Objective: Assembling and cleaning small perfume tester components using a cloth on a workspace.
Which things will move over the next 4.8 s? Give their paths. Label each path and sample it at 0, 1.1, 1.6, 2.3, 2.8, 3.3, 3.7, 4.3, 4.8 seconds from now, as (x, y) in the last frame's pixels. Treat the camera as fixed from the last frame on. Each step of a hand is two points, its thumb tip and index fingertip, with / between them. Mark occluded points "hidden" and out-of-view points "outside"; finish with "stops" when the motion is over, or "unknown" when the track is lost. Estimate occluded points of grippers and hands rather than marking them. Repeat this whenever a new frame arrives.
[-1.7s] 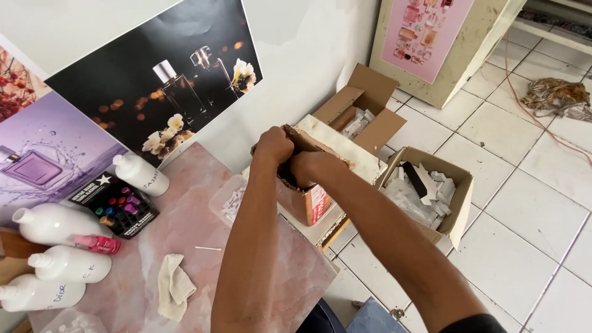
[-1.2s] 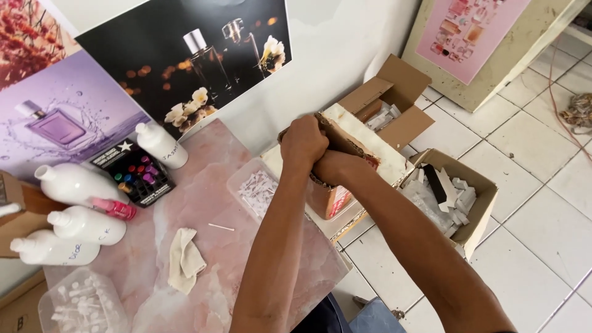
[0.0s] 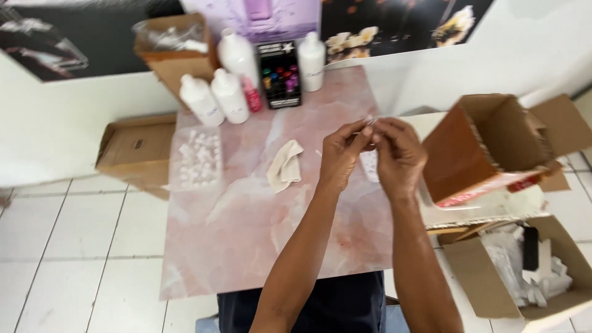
off-white cloth: (285, 165) (282, 167) (288, 166) (288, 164) (287, 160) (284, 160) (282, 163) (282, 164) (283, 151)
small clear glass bottle: (370, 127) (261, 155) (267, 157) (274, 152) (273, 157) hidden hidden hidden (272, 151)
left hand: (373, 127)/(372, 120) (266, 155)/(261, 150) (271, 158)/(267, 152) (276, 154)/(272, 148) (276, 159)/(274, 150) (281, 164)/(278, 155) (274, 160)/(274, 151) (275, 162)/(272, 151) (275, 155)/(270, 145)
right hand: (375, 133)/(376, 124) (292, 159)/(293, 159) (301, 153)/(295, 152) (280, 161)/(283, 155) (280, 158)/(282, 153) (279, 157)/(281, 153) (279, 156)/(277, 157) (285, 164)/(279, 165) (285, 143)/(278, 153)

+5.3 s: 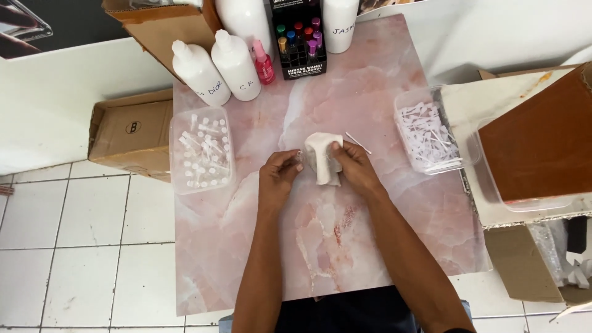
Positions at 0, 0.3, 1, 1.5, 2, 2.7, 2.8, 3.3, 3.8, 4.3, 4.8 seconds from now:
off-white cloth: (324, 157) (329, 159) (320, 166) (316, 157) (302, 158) (314, 152) (314, 153) (309, 156) (311, 161) (317, 156) (320, 147)
small clear glass bottle: (300, 157) (302, 159) hidden hidden hidden (307, 154) (306, 156) (304, 152) (302, 147) stops
left hand: (302, 166)/(299, 151) (303, 167)/(300, 153) (306, 167)/(307, 154) (305, 165)/(308, 153) (300, 163)/(299, 153) (310, 155)/(306, 143) (309, 159)/(306, 147) (302, 155)/(302, 145) (304, 152)/(300, 139) (309, 156)/(303, 145) (307, 151)/(301, 136)
right hand: (334, 142)/(325, 151) (329, 154)/(329, 151) (318, 164)/(319, 153) (311, 154)/(324, 130) (300, 165)/(299, 150) (312, 156)/(312, 141) (313, 160)/(313, 148) (314, 157)/(311, 145) (309, 147)/(306, 140) (323, 139)/(317, 140) (325, 136)/(319, 132)

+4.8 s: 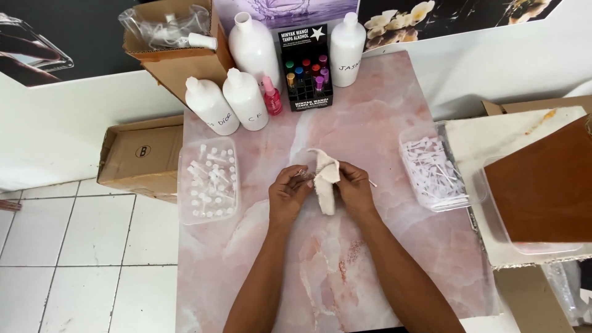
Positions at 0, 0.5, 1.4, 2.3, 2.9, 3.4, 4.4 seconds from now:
off-white cloth: (325, 179) (312, 187) (314, 193) (315, 189) (315, 199) (320, 207) (309, 191)
left hand: (312, 182)/(306, 167) (311, 183)/(308, 170) (308, 184)/(304, 172) (307, 185)/(306, 172) (304, 183)/(303, 172) (309, 189)/(311, 177) (296, 176)/(306, 176)
right hand: (330, 168)/(324, 163) (315, 181)/(312, 171) (316, 182)/(313, 179) (318, 178)/(312, 175) (308, 187)/(310, 187) (313, 187)/(306, 185) (301, 195)/(313, 166)

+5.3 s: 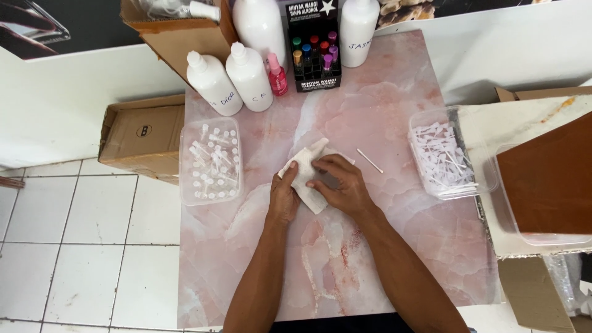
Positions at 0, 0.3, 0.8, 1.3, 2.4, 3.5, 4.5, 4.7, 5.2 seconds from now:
left hand: (296, 162)/(306, 162) (289, 167)/(305, 166) (315, 176)/(310, 148) (321, 177)/(315, 165) (308, 169)/(306, 156) (315, 173)/(303, 155) (319, 173)/(318, 166) (312, 171)/(312, 161) (305, 169)/(308, 166)
right hand: (308, 179)/(311, 163) (313, 177)/(312, 172) (321, 168)/(320, 167) (319, 169)/(320, 166) (331, 160)/(323, 158) (326, 164)/(321, 166) (316, 172)/(315, 163) (324, 164)/(319, 157) (315, 176)/(310, 168)

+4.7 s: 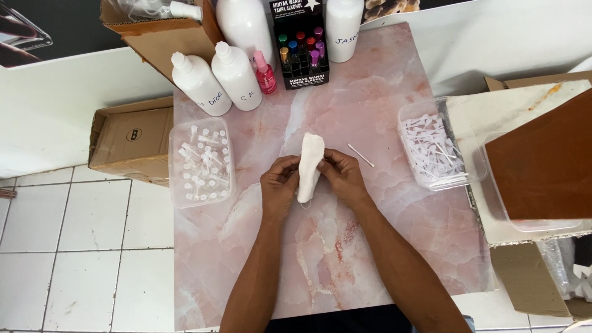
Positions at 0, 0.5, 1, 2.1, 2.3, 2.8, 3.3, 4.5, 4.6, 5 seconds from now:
off-white cloth: (310, 166) (307, 178) (311, 167) (315, 168) (315, 169) (319, 171) stops
left hand: (303, 168)/(302, 158) (297, 166)/(299, 163) (298, 166)/(302, 161) (304, 168)/(304, 157) (300, 163)/(298, 153) (305, 171)/(301, 160) (294, 165)/(299, 156) (300, 169)/(302, 162) (305, 171)/(303, 163) (311, 174)/(307, 170)
right hand: (315, 160)/(309, 154) (307, 173)/(300, 165) (313, 161)/(308, 162) (313, 161)/(310, 157) (315, 161)/(310, 159) (312, 169)/(312, 162) (312, 173)/(312, 158) (309, 177)/(309, 167) (310, 174)/(310, 164) (312, 170)/(313, 159)

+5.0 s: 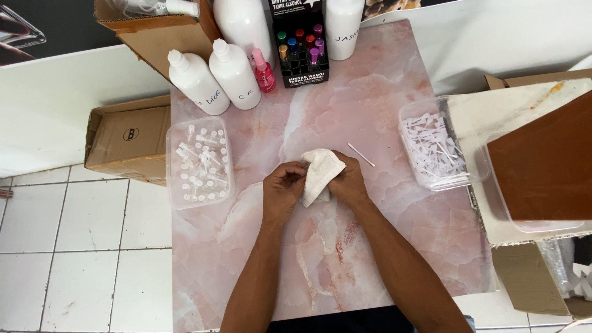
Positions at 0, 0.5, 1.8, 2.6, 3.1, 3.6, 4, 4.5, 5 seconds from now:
off-white cloth: (320, 174) (317, 171) (321, 171) (325, 160) (321, 173) (323, 164) (318, 171) stops
left hand: (311, 174)/(307, 170) (305, 172)/(300, 155) (307, 172)/(303, 160) (304, 167)/(299, 158) (309, 171)/(305, 160) (312, 172)/(303, 160) (305, 171)/(292, 157) (312, 173)/(302, 152) (298, 167)/(292, 154)
right hand: (312, 171)/(313, 159) (306, 172)/(307, 162) (309, 172)/(312, 161) (316, 164)/(317, 156) (309, 182)/(310, 171) (309, 173)/(313, 158) (306, 174)/(309, 168) (308, 169)/(310, 165) (314, 167)/(310, 162)

